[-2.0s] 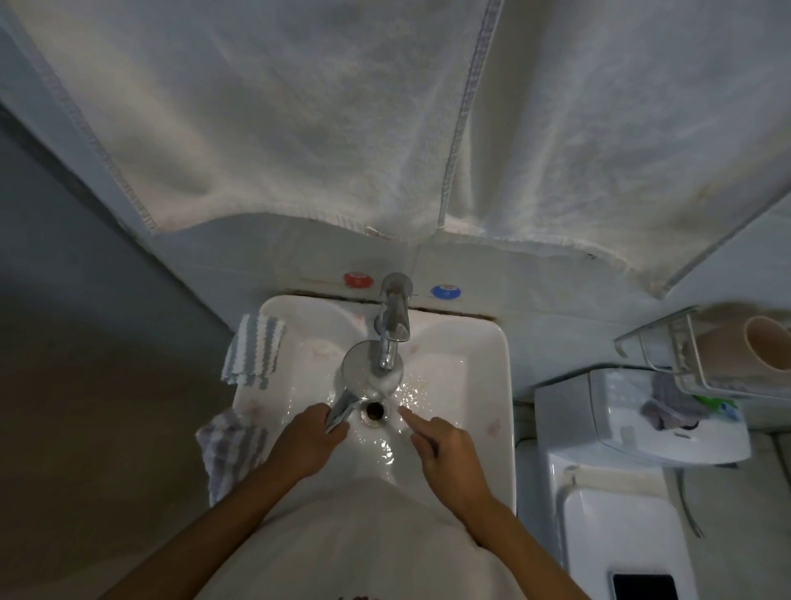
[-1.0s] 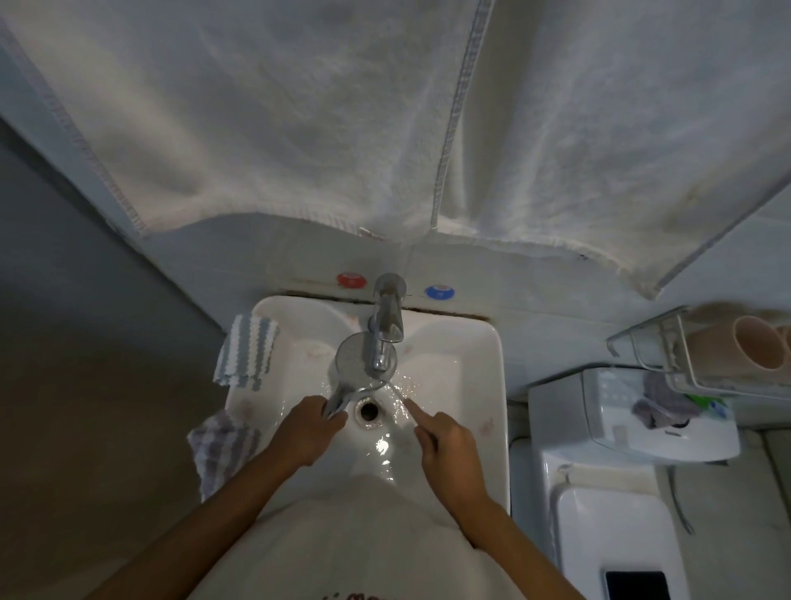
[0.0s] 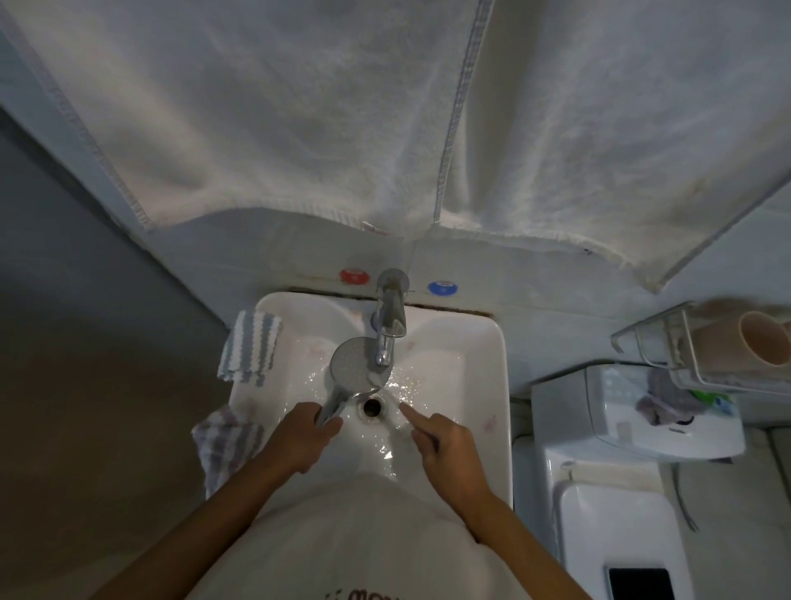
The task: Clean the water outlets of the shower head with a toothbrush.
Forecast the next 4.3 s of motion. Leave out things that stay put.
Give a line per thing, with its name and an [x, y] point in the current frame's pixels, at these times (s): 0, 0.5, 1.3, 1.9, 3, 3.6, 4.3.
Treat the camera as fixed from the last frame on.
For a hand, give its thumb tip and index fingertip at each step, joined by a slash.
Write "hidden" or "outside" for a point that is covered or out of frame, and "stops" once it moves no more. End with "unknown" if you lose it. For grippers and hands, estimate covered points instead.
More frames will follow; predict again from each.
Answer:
chrome shower head: [356, 371] [361, 381] [360, 382] [350, 370] [358, 371] [370, 376] [381, 391]
toothbrush: [399, 403] [410, 394] [407, 396] [403, 396] [383, 410] [389, 407] [391, 397]
left hand: [339, 418]/[326, 435] [340, 429]/[324, 443] [338, 430]/[322, 444] [338, 416]/[328, 433] [342, 418]/[330, 435] [351, 421]/[336, 435] [355, 434]/[337, 442]
right hand: [418, 430]/[402, 399] [427, 426]/[414, 395] [426, 428]/[413, 396] [422, 427]/[407, 396] [409, 432]/[386, 405] [411, 430]/[391, 398] [410, 425]/[392, 393]

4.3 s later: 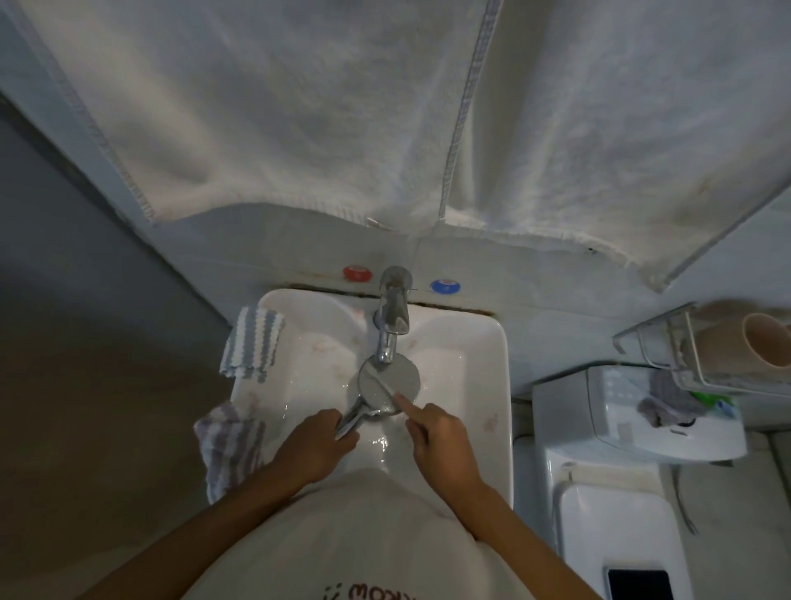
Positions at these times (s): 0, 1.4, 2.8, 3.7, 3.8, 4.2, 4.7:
chrome shower head: [383, 388] [375, 380] [360, 371] [369, 381] stops
toothbrush: [393, 395] [407, 389] [398, 402] [419, 386] [417, 387] [409, 389] [408, 391]
left hand: [357, 431]/[338, 438] [350, 425]/[332, 433] [340, 417]/[323, 433] [348, 427]/[330, 439] stops
right hand: [412, 423]/[394, 391] [425, 417]/[410, 384] [420, 427]/[402, 398] [434, 422]/[424, 385] [430, 422]/[419, 386] [422, 420]/[411, 384] [424, 422]/[411, 387]

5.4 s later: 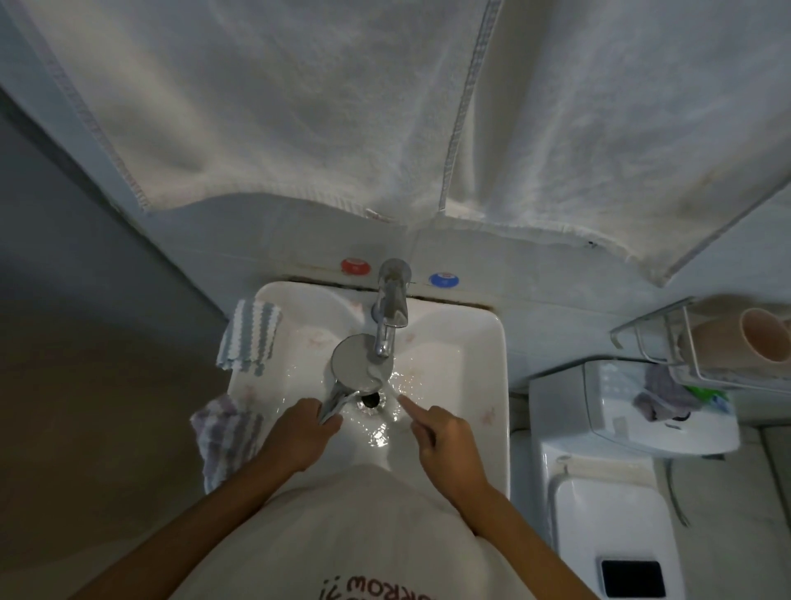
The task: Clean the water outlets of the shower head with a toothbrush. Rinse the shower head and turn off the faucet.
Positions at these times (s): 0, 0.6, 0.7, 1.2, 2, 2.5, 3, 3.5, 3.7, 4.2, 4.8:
chrome shower head: [357, 369] [355, 366] [357, 366] [366, 368] [382, 383] [374, 381] [368, 375] [361, 376] [353, 374] [354, 385] [372, 385]
toothbrush: [397, 395] [384, 401] [406, 387] [391, 396] [399, 386] [393, 392] [395, 391] [425, 390] [442, 412] [449, 417] [447, 401]
left hand: [338, 416]/[320, 431] [339, 411]/[324, 429] [341, 412]/[326, 430] [345, 414]/[328, 429] [357, 425]/[337, 432] [350, 424]/[330, 432] [346, 420]/[327, 430] [340, 420]/[324, 434] [333, 421]/[319, 436] [335, 432]/[320, 446] [372, 393]/[362, 406]
right hand: [418, 422]/[401, 391] [411, 425]/[392, 396] [424, 415]/[409, 383] [414, 420]/[394, 389] [417, 414]/[403, 382] [417, 419]/[401, 385] [422, 421]/[404, 389] [439, 419]/[429, 389] [448, 428]/[445, 428] [452, 444]/[450, 441] [384, 349]/[391, 345]

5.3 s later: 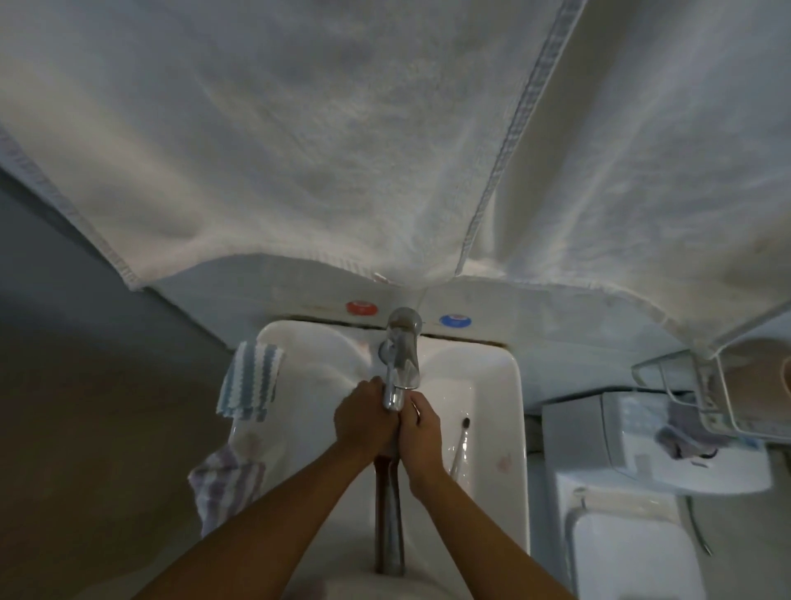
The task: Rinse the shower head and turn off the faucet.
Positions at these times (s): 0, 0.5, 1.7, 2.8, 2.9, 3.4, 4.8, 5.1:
chrome shower head: [388, 455] [388, 449] [392, 444] [387, 449] [394, 447] [399, 434] stops
left hand: [397, 387]/[385, 393] [389, 394]/[380, 398] [385, 392]/[383, 399] [366, 382]/[370, 406] [386, 396]/[380, 405] [373, 387]/[377, 396] [395, 406]/[384, 400] [397, 446]/[408, 411]
right hand: [406, 398]/[390, 394] [423, 388]/[410, 391] [397, 394]/[406, 391] [389, 400]/[387, 398] [406, 397]/[393, 403] [400, 419]/[404, 456] [415, 479]/[412, 474] [421, 442]/[414, 456]

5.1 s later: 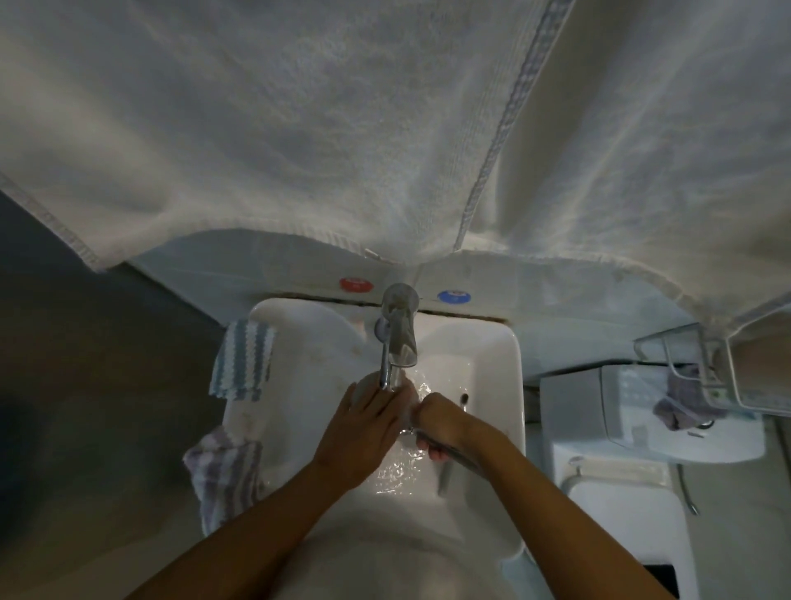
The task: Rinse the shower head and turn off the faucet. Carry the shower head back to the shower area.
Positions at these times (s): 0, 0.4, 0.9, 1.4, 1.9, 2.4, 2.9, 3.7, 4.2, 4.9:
chrome shower head: [395, 408] [387, 416] [390, 407] [398, 405] [421, 407] [452, 408] [463, 417] [488, 439] [606, 557] outside
left hand: [394, 425]/[406, 390] [368, 370]/[388, 377] [364, 377]/[384, 378] [347, 382]/[360, 419] [400, 354]/[375, 387] [349, 431]/[356, 461] [340, 473]/[352, 492] [364, 520]/[375, 540] [430, 527]/[435, 566] outside
right hand: [419, 421]/[412, 436] [421, 440]/[410, 447] [422, 425]/[413, 437] [430, 422]/[420, 433] [424, 444]/[423, 444] [446, 437]/[447, 453] [459, 446]/[460, 461] [486, 472]/[498, 491] [582, 587]/outside outside

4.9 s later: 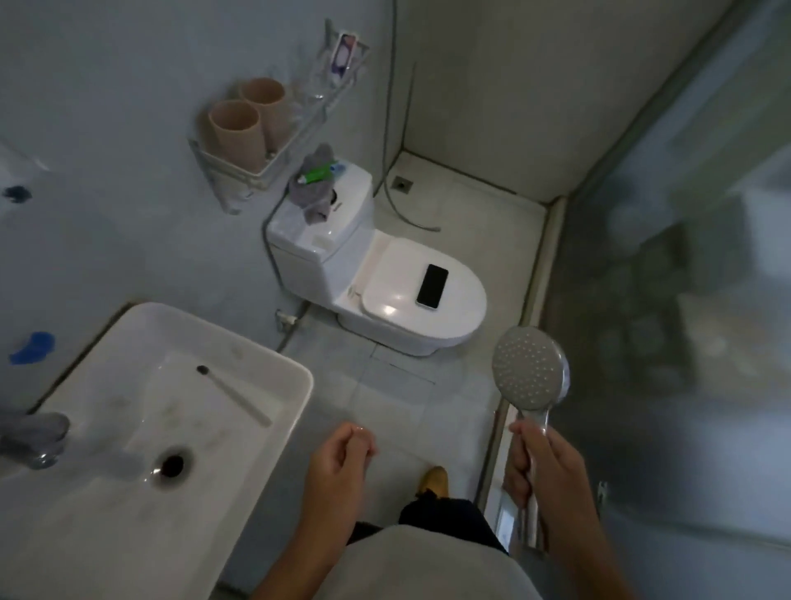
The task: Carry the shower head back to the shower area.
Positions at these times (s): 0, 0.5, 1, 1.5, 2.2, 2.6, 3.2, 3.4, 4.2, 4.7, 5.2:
chrome shower head: [531, 386] [706, 400] [737, 391] [746, 253] [759, 147] [726, 124] [593, 59] [571, 76] [495, 154] [474, 196] [466, 203]
left hand: [364, 428]/[371, 456] [512, 398]/[530, 421] [574, 353]/[594, 372] [591, 225]/[602, 235] [637, 155]/[652, 156] [623, 118]/[636, 121] [531, 65]/[540, 65] [523, 76]/[531, 77] [470, 171]/[468, 171] [453, 213]/[449, 211] [442, 229]/[441, 225]
right hand: [522, 426]/[507, 440] [686, 432]/[669, 442] [718, 414]/[713, 428] [728, 272]/[716, 278] [747, 163]/[737, 171] [719, 134]/[704, 148] [589, 73]/[597, 74] [570, 87]/[573, 87] [494, 164]/[497, 164] [473, 206]/[476, 205] [466, 212]/[468, 213]

